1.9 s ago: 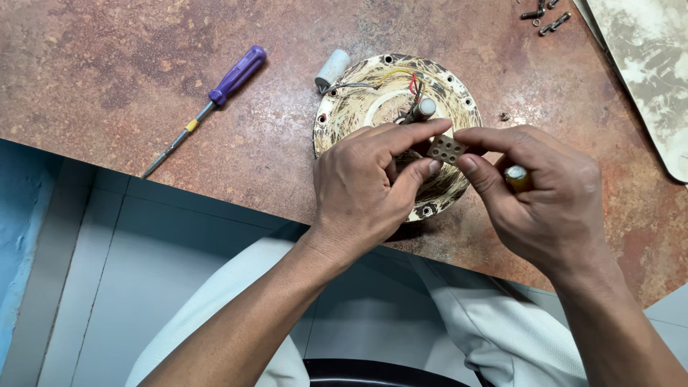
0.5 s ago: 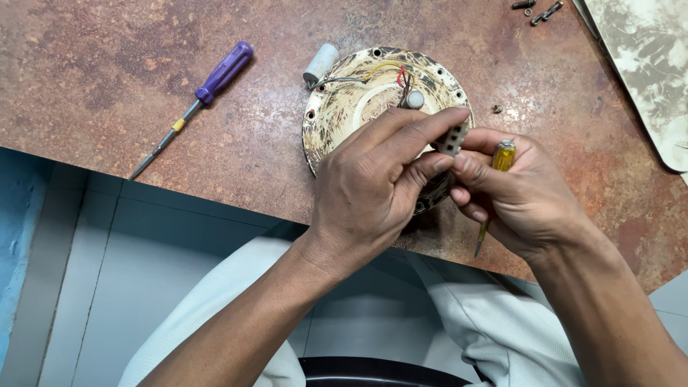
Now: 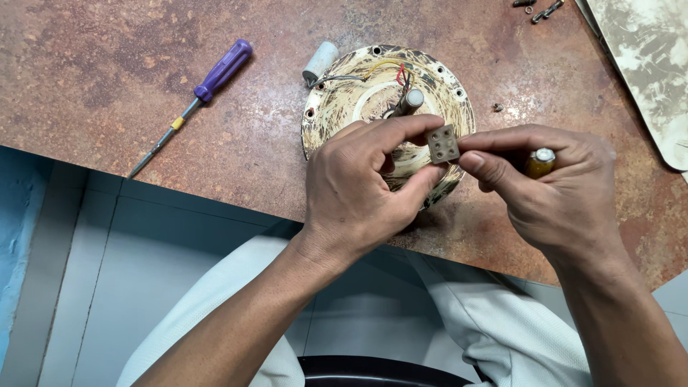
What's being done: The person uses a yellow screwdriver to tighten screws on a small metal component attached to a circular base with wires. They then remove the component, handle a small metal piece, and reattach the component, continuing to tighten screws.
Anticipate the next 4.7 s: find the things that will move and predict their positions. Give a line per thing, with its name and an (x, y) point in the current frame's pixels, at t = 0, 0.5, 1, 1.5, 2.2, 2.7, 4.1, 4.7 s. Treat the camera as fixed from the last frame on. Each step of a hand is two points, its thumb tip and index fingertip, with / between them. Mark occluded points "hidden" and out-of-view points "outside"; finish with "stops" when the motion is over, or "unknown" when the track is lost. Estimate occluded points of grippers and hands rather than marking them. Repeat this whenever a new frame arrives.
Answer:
yellow screwdriver: (539, 164) (535, 160) (533, 158) (528, 167) (531, 165) (552, 165) (572, 124) (562, 139)
terminal block with metal bracket: (443, 144) (442, 147) (442, 151) (444, 157) (445, 160) (449, 160) (443, 151) (442, 153)
left hand: (436, 168)/(438, 124) (432, 169)/(438, 120) (445, 177)/(441, 132) (448, 181)/(448, 133) (452, 183)/(449, 138) (451, 185)/(453, 138) (448, 174)/(445, 130) (446, 174)/(444, 133)
right hand: (466, 159)/(467, 144) (463, 158)/(468, 143) (471, 153)/(472, 138) (460, 157)/(462, 150) (462, 162)/(465, 153) (518, 131)/(496, 127) (608, 142)/(610, 96) (572, 154)/(597, 102)

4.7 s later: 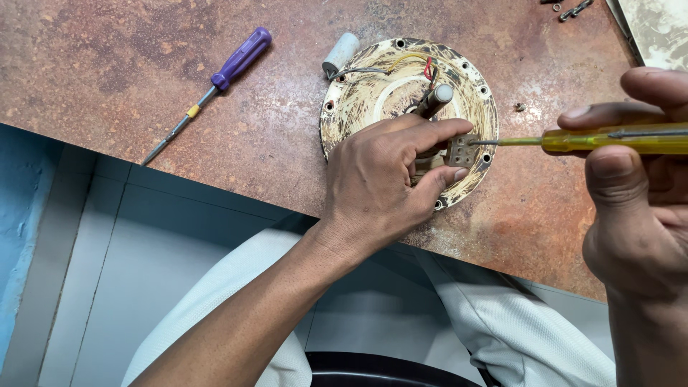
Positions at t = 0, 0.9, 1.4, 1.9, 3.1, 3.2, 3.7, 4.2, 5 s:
yellow screwdriver: (589, 141) (586, 147) (587, 150) (585, 142) (566, 135) (567, 139) (568, 141) (566, 142) (574, 135)
left hand: (464, 173)/(463, 131) (467, 172)/(460, 137) (464, 174)/(461, 136) (463, 175)/(457, 139) (450, 173)/(451, 138) stops
right hand: (600, 156)/(628, 103) (572, 166)/(626, 126) (570, 169)/(642, 116) (577, 162)/(638, 123) (569, 148)/(629, 105) (558, 151)/(632, 111) (564, 148)/(620, 112) (558, 152)/(620, 112) (589, 153)/(636, 107)

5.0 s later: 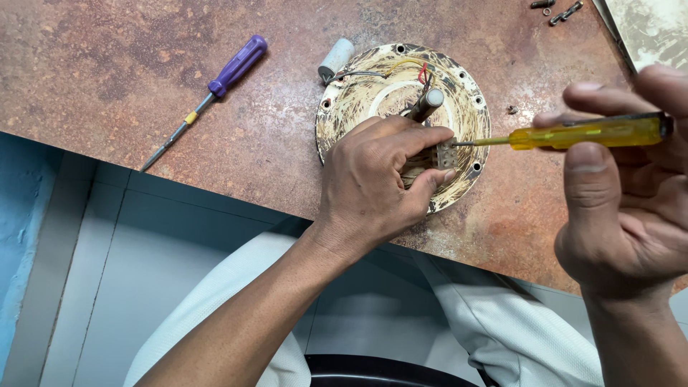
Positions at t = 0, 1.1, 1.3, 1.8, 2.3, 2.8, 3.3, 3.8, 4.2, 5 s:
yellow screwdriver: (564, 135) (561, 138) (562, 137) (558, 138) (557, 141) (559, 137) (556, 137) (557, 133) (557, 128) (562, 118)
right hand: (579, 153)/(624, 107) (557, 147)/(620, 108) (559, 144)/(609, 115) (557, 144)/(605, 120) (549, 150)/(607, 119) (566, 145)/(612, 108) (557, 153)/(609, 112) (563, 139)/(603, 113) (565, 141)/(608, 110) (551, 119)/(602, 86)

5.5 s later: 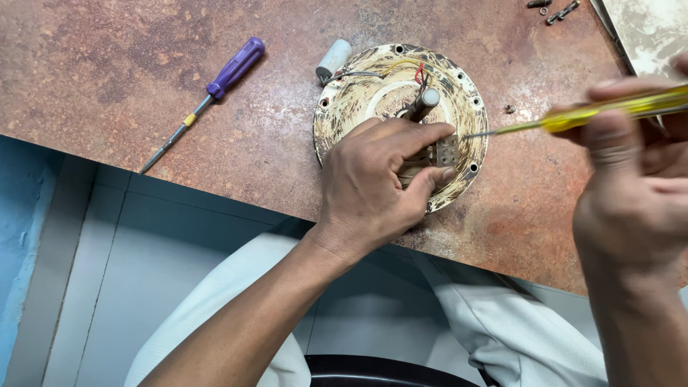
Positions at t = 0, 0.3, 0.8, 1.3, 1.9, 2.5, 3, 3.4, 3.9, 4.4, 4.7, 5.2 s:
yellow screwdriver: (586, 116) (583, 117) (525, 209) (513, 199) (614, 122) (603, 120) (572, 135) (556, 133) (552, 131) (553, 126) (560, 119) (615, 126)
terminal block with metal bracket: (445, 152) (449, 146) (453, 151) (455, 143) (454, 137) (447, 145) (447, 146) (448, 150) (448, 150) (446, 149) (446, 147) (448, 139)
left hand: (451, 168)/(448, 135) (448, 172)/(446, 130) (454, 175)/(453, 133) (468, 171)/(455, 129) (466, 159)/(459, 116) (461, 165)/(449, 129) (458, 169)/(449, 130) (460, 169)/(452, 133) (457, 172)/(450, 133) (457, 164)/(452, 128) (454, 161)/(451, 128) (461, 162)/(454, 116)
right hand: (600, 122)/(632, 88) (597, 119)/(637, 81) (508, 149)/(490, 152) (491, 139)/(471, 138) (651, 118)/(673, 86) (590, 112)/(637, 75) (538, 139)/(618, 90) (529, 142)/(605, 98) (524, 129)/(592, 81) (531, 125)/(590, 107) (544, 118)/(603, 97) (601, 124)/(654, 100)

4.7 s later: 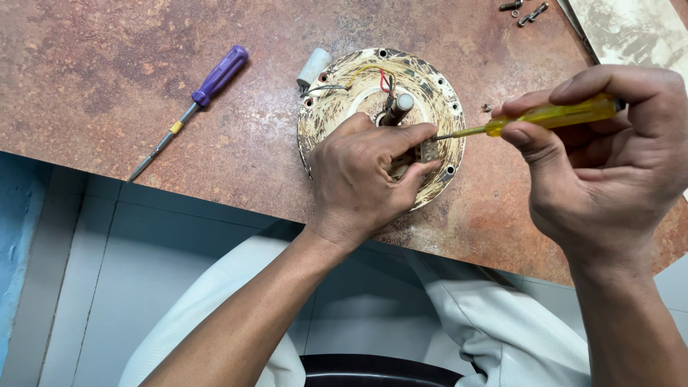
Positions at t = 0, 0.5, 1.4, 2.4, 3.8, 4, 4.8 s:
yellow screwdriver: (532, 120) (588, 125) (523, 161) (493, 149) (543, 151) (535, 130) (535, 130)
terminal block with metal bracket: (428, 149) (430, 141) (436, 147) (432, 146) (435, 142) (434, 142) (372, 132)
left hand: (437, 163)/(432, 131) (443, 164)/(435, 119) (447, 169)/(442, 128) (444, 164)/(439, 124) (448, 165)/(434, 126) (446, 167)/(435, 126) (384, 144)/(369, 112)
right hand: (518, 120)/(569, 99) (570, 124)/(617, 101) (507, 162)/(571, 135) (495, 140)/(532, 127) (527, 136)/(549, 110) (504, 118)/(521, 101) (485, 108)/(491, 108)

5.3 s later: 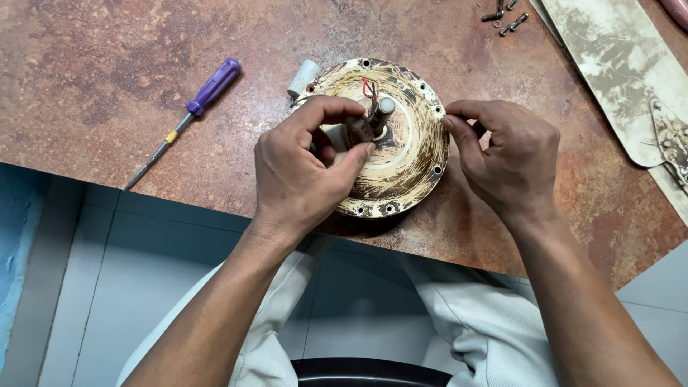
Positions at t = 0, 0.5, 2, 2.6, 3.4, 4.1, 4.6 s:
terminal block with metal bracket: (358, 130) (361, 131) (348, 166) (364, 173) (368, 171) (368, 171) (360, 164)
small metal piece: (444, 116) (427, 128) (421, 140) (408, 150) stops
left hand: (363, 148)/(354, 119) (371, 147)/(362, 113) (390, 145)/(367, 173) (407, 166)/(405, 139) (407, 159)/(404, 141) (414, 158)/(408, 140) (401, 148)/(394, 146)
right hand: (448, 115)/(450, 112) (428, 129)/(436, 123) (427, 149)/(439, 124) (421, 157)/(434, 133) (422, 151)/(415, 152) (421, 157)/(419, 145) (423, 150)/(427, 143)

